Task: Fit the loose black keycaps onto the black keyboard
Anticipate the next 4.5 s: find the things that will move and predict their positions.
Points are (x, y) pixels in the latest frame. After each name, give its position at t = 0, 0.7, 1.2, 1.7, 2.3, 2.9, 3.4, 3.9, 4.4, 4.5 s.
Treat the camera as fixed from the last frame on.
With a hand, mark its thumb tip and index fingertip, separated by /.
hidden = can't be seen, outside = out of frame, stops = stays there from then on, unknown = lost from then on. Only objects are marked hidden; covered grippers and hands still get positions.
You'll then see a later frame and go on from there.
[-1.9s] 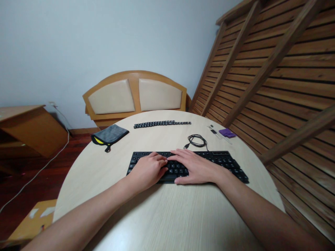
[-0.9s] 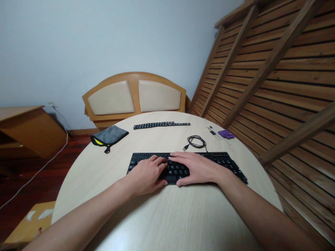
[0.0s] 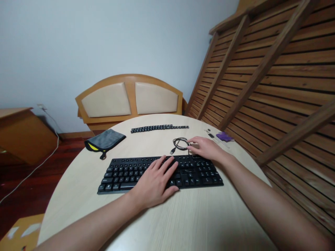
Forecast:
black keyboard: (161, 173) (153, 172) stops
black keycap: (187, 127) (189, 127) (194, 140) (202, 152) (202, 155) stops
left hand: (178, 188)/(178, 163) (172, 185)/(174, 166) (176, 185)/(176, 166) stops
right hand: (188, 147)/(187, 143) (188, 129)/(187, 125) (194, 140)/(192, 139) (203, 153)/(198, 151) (203, 158)/(200, 156) stops

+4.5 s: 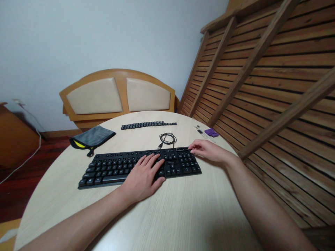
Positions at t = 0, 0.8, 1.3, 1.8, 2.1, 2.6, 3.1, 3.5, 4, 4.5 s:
black keycap: (176, 123) (176, 123) (176, 123) (176, 123) (176, 123) (179, 130) (187, 146) stops
right hand: (190, 152)/(189, 151) (190, 152)/(189, 153) (190, 153)/(190, 154) (183, 135)/(182, 130) (177, 128)/(177, 121) (181, 131)/(180, 130) (188, 151)/(186, 151) stops

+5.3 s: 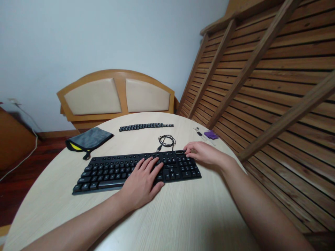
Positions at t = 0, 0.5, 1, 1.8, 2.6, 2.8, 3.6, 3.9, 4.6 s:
black keycap: (172, 125) (172, 125) (173, 125) (183, 139) (181, 152) stops
right hand: (186, 155)/(186, 157) (182, 142)/(180, 142) (174, 129)/(172, 123) (183, 140)/(182, 140) (182, 154)/(181, 156) stops

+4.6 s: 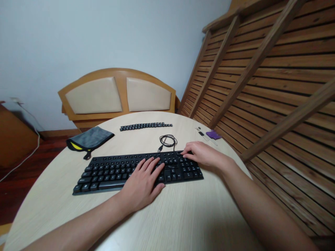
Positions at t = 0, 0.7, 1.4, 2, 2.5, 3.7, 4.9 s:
black keycap: (171, 125) (171, 125) (171, 125) (172, 125) (177, 134) (178, 152) (178, 153)
right hand: (184, 156)/(181, 156) (185, 156)/(182, 158) (178, 137)/(177, 131) (171, 131)/(172, 124) (178, 136)/(178, 134) (180, 157)/(180, 157) (179, 158)/(179, 158)

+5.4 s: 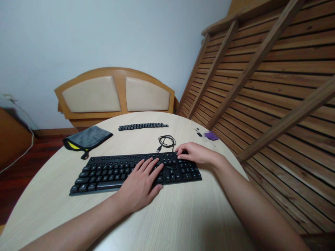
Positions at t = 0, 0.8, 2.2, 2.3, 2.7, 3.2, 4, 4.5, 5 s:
black keycap: (167, 125) (167, 125) (168, 125) (169, 125) (173, 136) (174, 148) (173, 153) stops
right hand: (177, 157)/(178, 159) (177, 158)/(179, 159) (168, 130)/(167, 125) (169, 129)/(168, 126) (174, 137)/(174, 137) (175, 151)/(174, 152) (174, 158)/(175, 158) stops

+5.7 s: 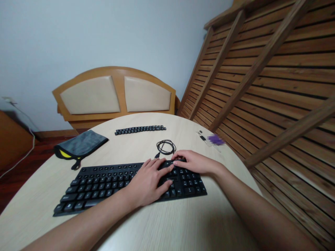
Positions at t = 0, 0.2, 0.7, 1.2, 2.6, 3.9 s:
black keycap: (164, 128) (164, 128) (164, 128) (164, 128) (166, 135) (165, 164)
left hand: (170, 181)/(173, 166) (171, 181)/(174, 167) (171, 180)/(174, 167) (166, 146)/(167, 140) (170, 140)/(169, 141) (163, 166)/(167, 163)
right hand: (174, 163)/(171, 161) (173, 163)/(169, 161) (174, 165)/(170, 161) (175, 165)/(170, 162) (174, 165)/(171, 162) (175, 175)/(169, 162)

